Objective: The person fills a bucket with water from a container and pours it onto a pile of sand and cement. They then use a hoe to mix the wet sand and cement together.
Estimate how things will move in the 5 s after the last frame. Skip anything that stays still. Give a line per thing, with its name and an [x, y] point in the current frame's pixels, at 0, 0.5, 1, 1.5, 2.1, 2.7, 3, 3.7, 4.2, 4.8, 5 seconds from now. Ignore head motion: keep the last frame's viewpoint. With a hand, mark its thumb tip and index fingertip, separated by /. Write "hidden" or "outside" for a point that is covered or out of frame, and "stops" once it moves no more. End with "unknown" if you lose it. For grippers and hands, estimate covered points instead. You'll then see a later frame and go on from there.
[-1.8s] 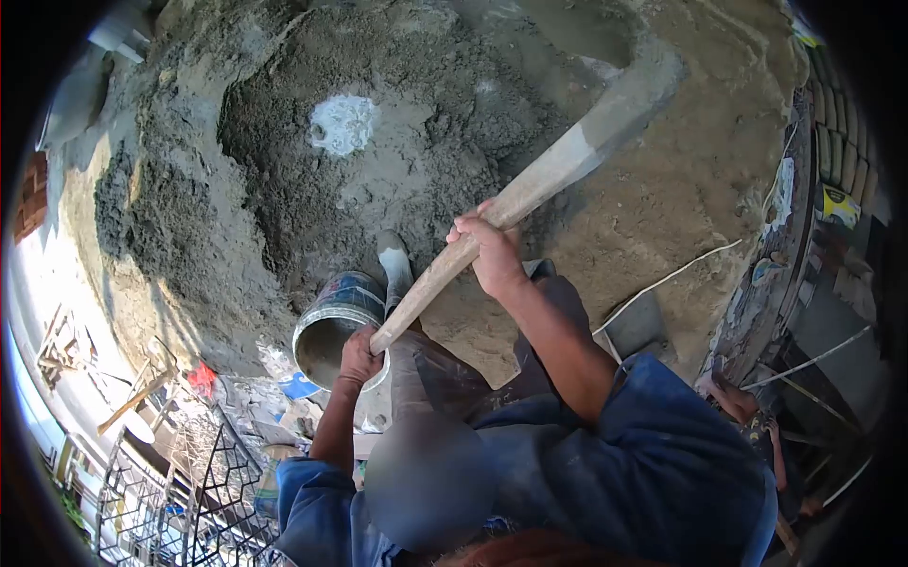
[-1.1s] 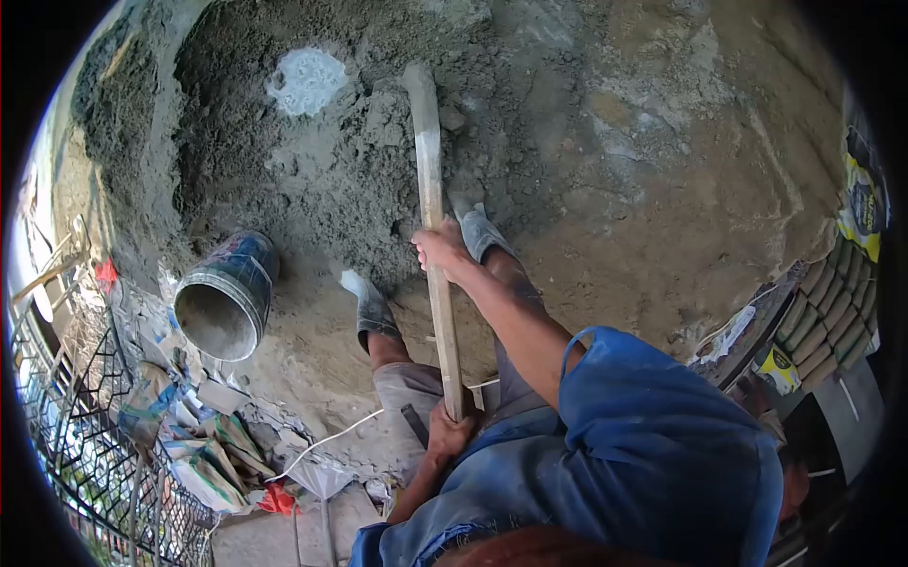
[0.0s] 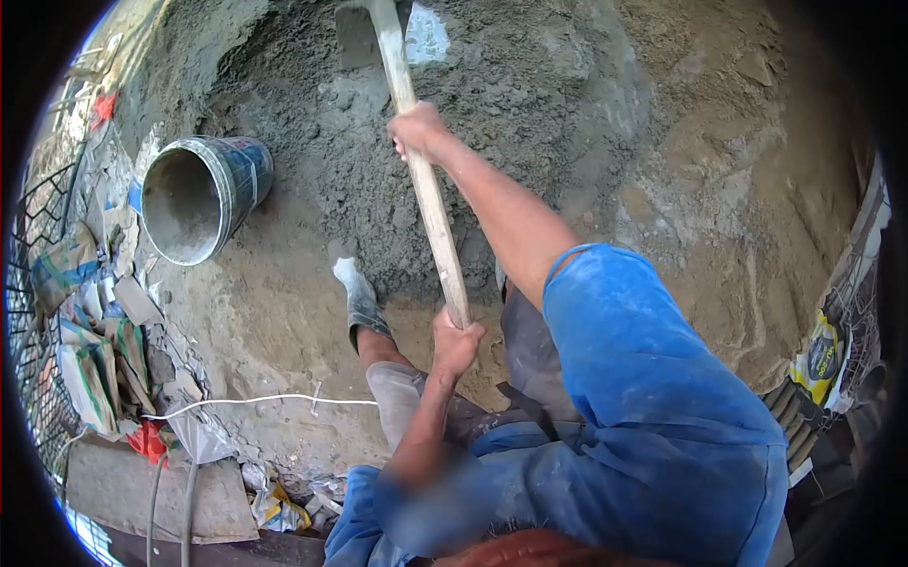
wooden-handled hoe: [402, 88] [457, 94] [472, 223] [330, 166] [486, 31] [527, 122] outside [396, 104] [554, 119] [503, 213] [521, 199]
left hand: [475, 324]/[469, 317] [542, 352]/[535, 345] [590, 408]/[586, 397] [526, 300]/[514, 295] [672, 247]/[661, 236] [634, 319]/[627, 309] [546, 192]/[530, 176] [507, 193]/[497, 189] [688, 305]/[678, 291] [542, 392]/[538, 381] [551, 374]/[544, 369]
right hand: [390, 126]/[393, 126] [446, 135]/[452, 119] [478, 267]/[479, 247] [283, 148]/[290, 144] [499, 60]/[494, 48] [528, 165]/[529, 152] [433, 22]/[436, 22] [355, 90]/[359, 91] [558, 173]/[553, 156] [488, 257]/[493, 252] [490, 280]/[491, 261]

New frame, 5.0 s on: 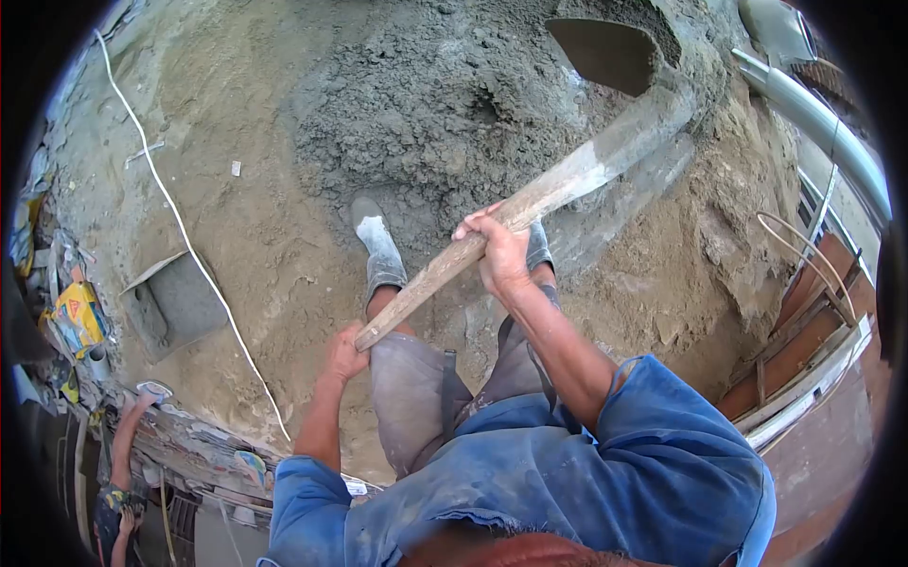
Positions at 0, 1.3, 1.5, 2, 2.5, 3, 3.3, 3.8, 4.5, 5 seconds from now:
wooden-handled hoe: [528, 204] [555, 231] [697, 209] [523, 219] [638, 187] [627, 223] [634, 176] [555, 236] [588, 195] [616, 253]
left hand: [363, 342]/[361, 333] [388, 378]/[384, 363] [556, 235]/[559, 223] [350, 386]/[344, 365] [547, 259]/[541, 235] [482, 283]/[486, 265] [548, 247]/[541, 227] [394, 351]/[394, 332] [462, 293]/[457, 259] [489, 307]/[498, 286]
right hand: [473, 215]/[489, 206] [558, 234]/[556, 234] [678, 193]/[677, 197] [532, 215]/[532, 218] [605, 174]/[603, 177] [625, 211]/[624, 214] [602, 164]/[597, 165] [570, 228]/[570, 234] [552, 181]/[553, 188] [596, 241]/[599, 246]

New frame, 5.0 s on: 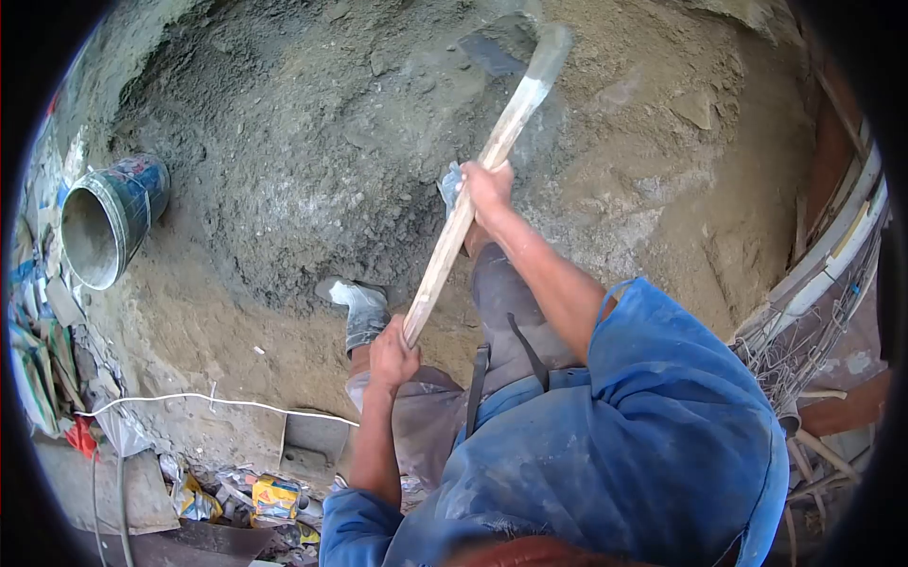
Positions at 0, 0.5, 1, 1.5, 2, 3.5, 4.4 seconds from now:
wooden-handled hoe: [497, 146] [402, 170] [359, 197] [279, 282] [281, 223] [252, 331] [253, 394]
left hand: [413, 342]/[404, 319] [335, 383]/[326, 358] [383, 394]/[374, 384] [387, 442]/[377, 432] [413, 407]/[396, 395] [388, 219]/[393, 226] [469, 211]/[460, 218]
right hand: [464, 161]/[480, 155] [379, 177]/[388, 173] [312, 288]/[317, 278] [301, 294]/[311, 284] [308, 261]/[316, 251] [250, 331]/[250, 327] [308, 426]/[309, 421]

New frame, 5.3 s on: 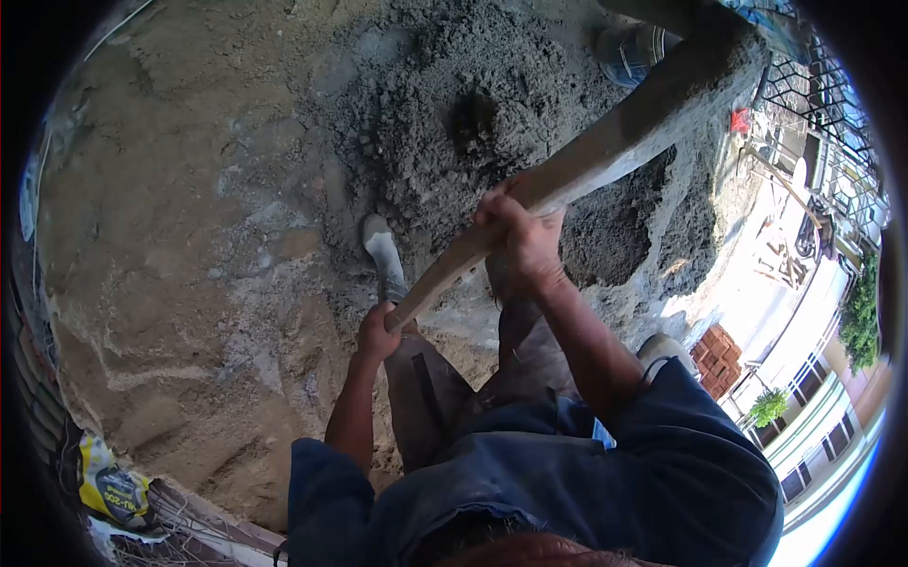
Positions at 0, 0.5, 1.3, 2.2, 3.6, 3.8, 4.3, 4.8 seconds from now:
wooden-handled hoe: [556, 180] [499, 145] [481, 213] [495, 166] [557, 106] [517, 195] [549, 81] [620, 222]
left hand: [399, 319]/[395, 307] [472, 380]/[463, 375] [336, 374]/[336, 355] [379, 355]/[375, 346] [527, 266]/[521, 264] [487, 380]/[483, 376] [516, 277]/[508, 277] [426, 327]/[426, 308]
right hand: [494, 190]/[504, 178] [474, 164]/[476, 170] [448, 216]/[449, 219] [447, 169]/[446, 177] [547, 77]/[546, 82] [501, 213]/[506, 213] [528, 92]/[526, 99] [614, 209]/[616, 209]

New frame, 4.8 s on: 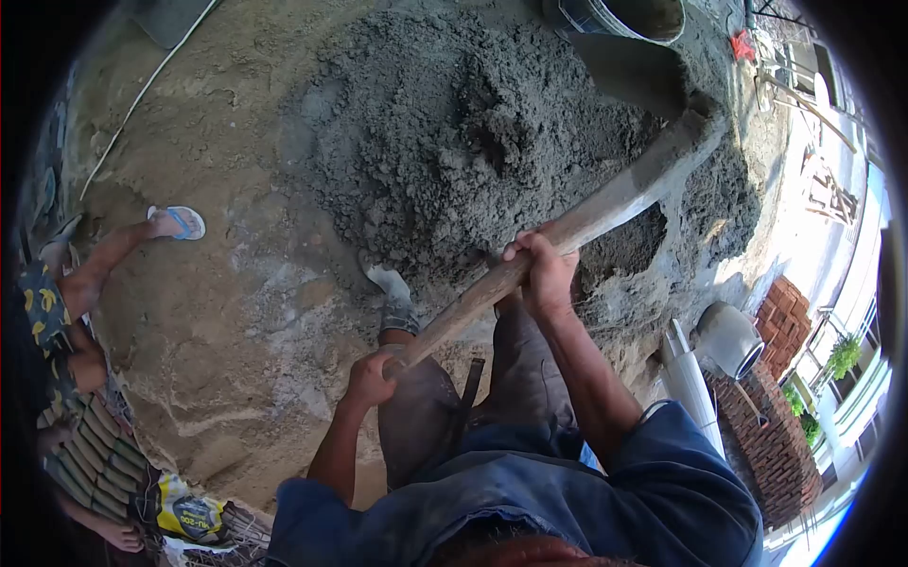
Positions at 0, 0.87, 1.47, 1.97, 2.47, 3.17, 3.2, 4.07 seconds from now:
wooden-handled hoe: [567, 231] [408, 166] [399, 108] [407, 176] [366, 92] [338, 129] [343, 138] [337, 197]
left hand: [394, 370]/[393, 352] [397, 346]/[394, 325] [380, 322]/[374, 307] [432, 402]/[426, 388] [418, 297]/[411, 289] [390, 280]/[385, 272] [395, 285]/[391, 277] [409, 422]/[400, 411]
right hand: [529, 231]/[536, 228] [389, 165]/[388, 170] [355, 140]/[357, 144] [383, 197]/[387, 203] [373, 107]/[381, 112] [332, 102]/[337, 106] [335, 116]/[340, 121] [343, 221]/[352, 223]

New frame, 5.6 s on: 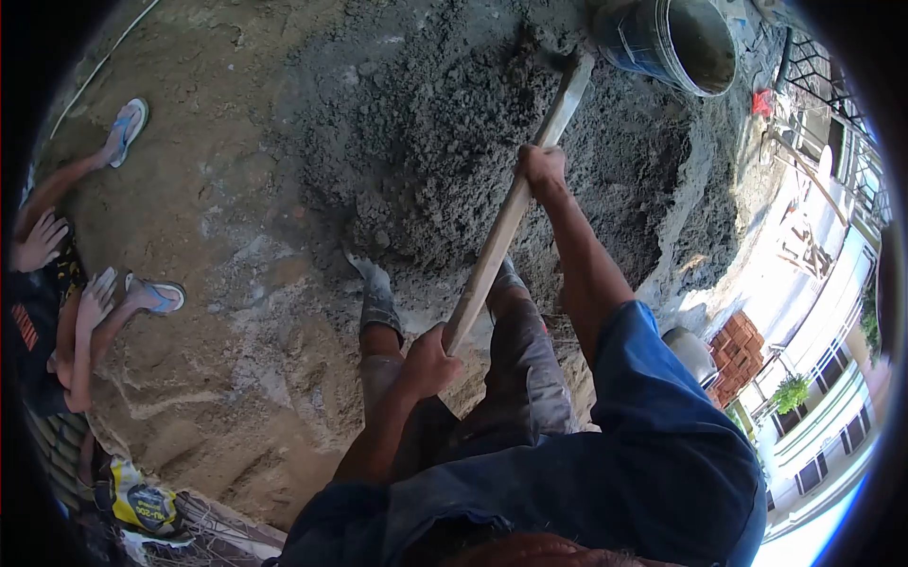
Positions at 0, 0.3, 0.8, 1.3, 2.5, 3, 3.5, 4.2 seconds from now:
wooden-handled hoe: [549, 133] [475, 261] [440, 207] [399, 150] [326, 151] [376, 304] [470, 293] [496, 258]
left hand: [450, 363]/[449, 336] [346, 421]/[350, 398] [385, 449]/[383, 419] [357, 338]/[349, 323] [393, 392]/[386, 381] [438, 523]/[428, 503] [347, 411]/[341, 394] [493, 458]/[480, 446]
right hand: [523, 148]/[523, 154] [425, 270]/[433, 262] [420, 232]/[420, 236] [324, 199]/[323, 202] [311, 193]/[322, 178] [371, 316]/[376, 314] [401, 338]/[401, 341] [462, 264]/[464, 264]

